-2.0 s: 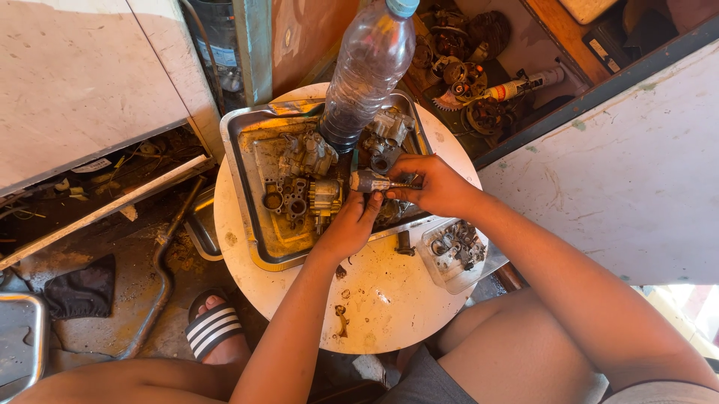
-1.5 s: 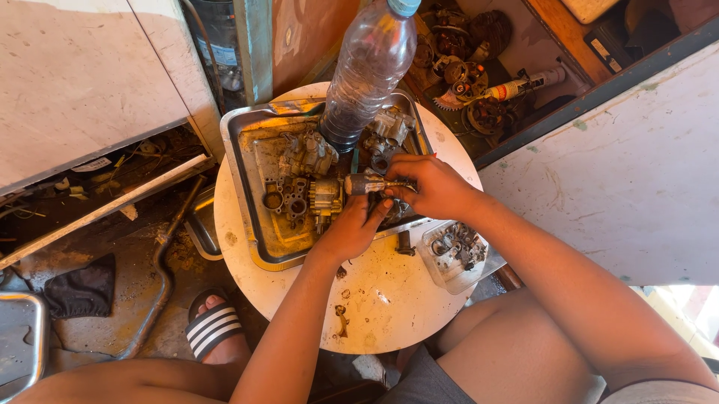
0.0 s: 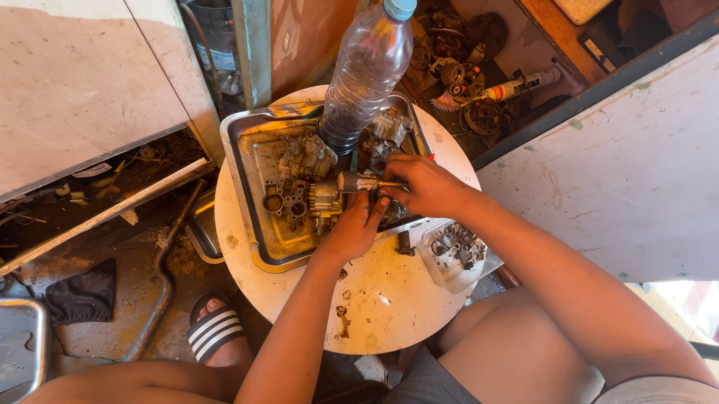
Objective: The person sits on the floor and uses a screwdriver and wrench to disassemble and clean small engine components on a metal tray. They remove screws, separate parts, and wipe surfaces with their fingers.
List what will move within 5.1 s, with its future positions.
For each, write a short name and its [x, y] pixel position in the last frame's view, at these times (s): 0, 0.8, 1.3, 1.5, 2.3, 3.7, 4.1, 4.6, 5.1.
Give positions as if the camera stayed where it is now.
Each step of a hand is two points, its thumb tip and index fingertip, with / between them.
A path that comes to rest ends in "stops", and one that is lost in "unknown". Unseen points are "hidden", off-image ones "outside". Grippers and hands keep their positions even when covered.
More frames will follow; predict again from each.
screwdriver with black and silver handle: [379, 183] [389, 174] stops
left hand: [382, 203]/[369, 185] [392, 204]/[359, 178] [396, 200]/[392, 183] [392, 202]/[379, 184] [388, 196]/[381, 175] [381, 196]/[380, 175] [379, 197]/[380, 174] [379, 195]/[387, 180] [380, 191]/[385, 174]

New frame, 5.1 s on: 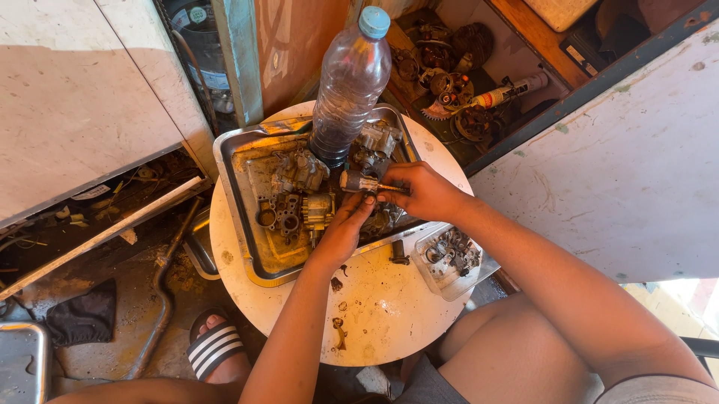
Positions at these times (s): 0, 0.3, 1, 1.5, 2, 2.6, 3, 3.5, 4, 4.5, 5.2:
screwdriver with black and silver handle: [379, 186] [378, 189] [375, 187] [376, 189] [377, 188] [376, 187] [377, 186] [378, 188] [377, 185] [376, 186] [392, 172]

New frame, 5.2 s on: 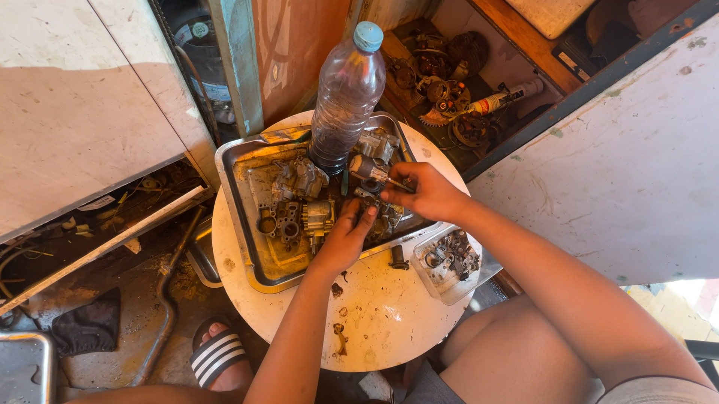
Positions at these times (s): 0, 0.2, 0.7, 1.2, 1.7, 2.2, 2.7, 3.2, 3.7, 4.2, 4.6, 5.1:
screwdriver with black and silver handle: [388, 180] [376, 180] [364, 194] [413, 145] [424, 145] [422, 144] [420, 148] [419, 154] [422, 153] [446, 151] [399, 184] [395, 185]
left hand: [376, 205]/[369, 198] [380, 209]/[376, 201] [376, 209]/[375, 199] [376, 209]/[364, 178] [381, 206]/[382, 191] [380, 205]/[382, 192] [380, 204]/[381, 192] [379, 206]/[382, 192] [383, 209]/[382, 190] [365, 206]/[376, 184] [367, 205]/[381, 197] [370, 205]/[381, 197]
right hand: [383, 194]/[387, 189] [366, 203]/[387, 202] [374, 205]/[379, 208] [411, 142]/[408, 137] [413, 147]/[450, 101] [409, 146]/[452, 92] [408, 146]/[451, 98] [420, 142]/[435, 111] [429, 141]/[441, 106] [434, 131]/[448, 101] [378, 194]/[377, 178] [377, 195]/[374, 186]

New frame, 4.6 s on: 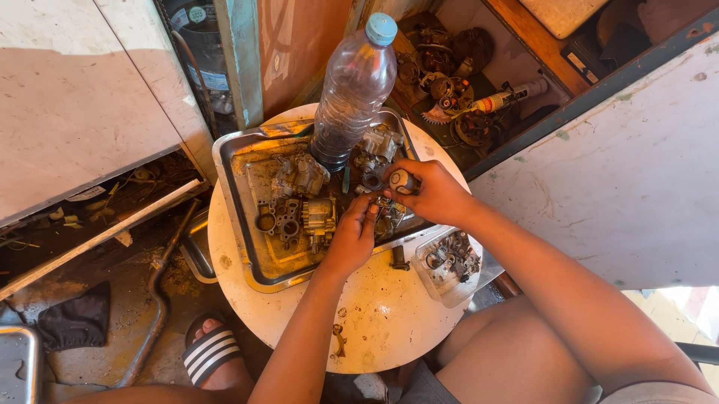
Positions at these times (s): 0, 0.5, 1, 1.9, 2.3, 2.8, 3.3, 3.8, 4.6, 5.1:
screwdriver with black and silver handle: [406, 184] [401, 185] [406, 186] [415, 192] [407, 199] [434, 178] [436, 151] [407, 185] [390, 179] [387, 180]
small dark metal carburetor: [385, 215] [386, 216] [385, 215] [393, 213] [393, 213] [393, 213] [383, 198] [383, 201] [384, 195] [390, 198]
left hand: [371, 204]/[386, 196] [374, 205]/[385, 196] [376, 205]/[387, 200] [392, 185]/[399, 197] [386, 133]/[381, 155] [353, 166]/[355, 166] [379, 218]/[376, 173] [383, 222]/[367, 182] [390, 210]/[373, 174] [385, 207]/[386, 191]
right hand: [383, 193]/[382, 178] [382, 195]/[380, 185] [386, 195]/[385, 189] [418, 207]/[414, 197] [410, 213]/[401, 202] [438, 191]/[424, 173] [430, 147]/[440, 124] [398, 178]/[394, 164] [418, 180]/[410, 174] [416, 214]/[412, 203]

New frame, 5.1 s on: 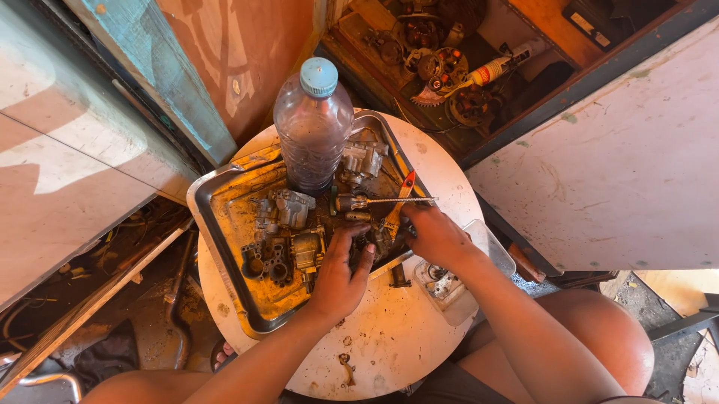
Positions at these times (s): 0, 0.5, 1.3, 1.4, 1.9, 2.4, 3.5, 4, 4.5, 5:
small dark metal carburetor: [373, 239] [366, 244] [361, 250] stops
left hand: [370, 248]/[369, 229] [370, 256]/[367, 233] [365, 262]/[355, 225] [364, 258]/[352, 225] [362, 254]/[353, 225] [367, 259]/[353, 226] [364, 256]/[352, 224] [358, 242]/[364, 236] [355, 239]/[360, 237] [360, 249]/[362, 236]
right hand: [408, 237]/[403, 223] [384, 233]/[373, 224] [360, 239]/[358, 234] [361, 240]/[354, 236] [367, 241]/[359, 233] [368, 239]/[356, 224] [375, 241]/[359, 223] [373, 241]/[358, 226] [366, 243]/[351, 232] [368, 238]/[347, 231]

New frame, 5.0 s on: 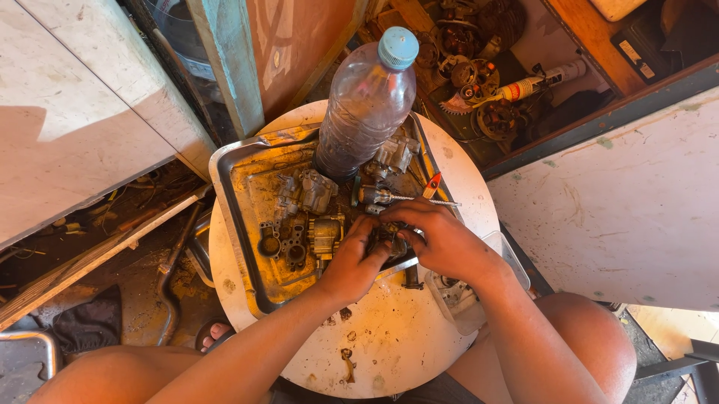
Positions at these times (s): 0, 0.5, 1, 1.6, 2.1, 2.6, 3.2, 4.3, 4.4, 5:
left hand: [388, 241]/[389, 229] [383, 240]/[387, 231] [375, 230]/[385, 229] [379, 234]/[386, 232] [385, 255]/[383, 222] [384, 253]/[379, 224] [388, 256]/[378, 222] stops
right hand: [401, 230]/[381, 220] [394, 230]/[376, 220] [395, 236]/[384, 225] [392, 242]/[390, 232] [394, 241]/[388, 237] [388, 242]/[383, 239] [386, 248]/[380, 241] [402, 245]/[386, 244] [401, 247]/[388, 242] [391, 240]/[396, 244]

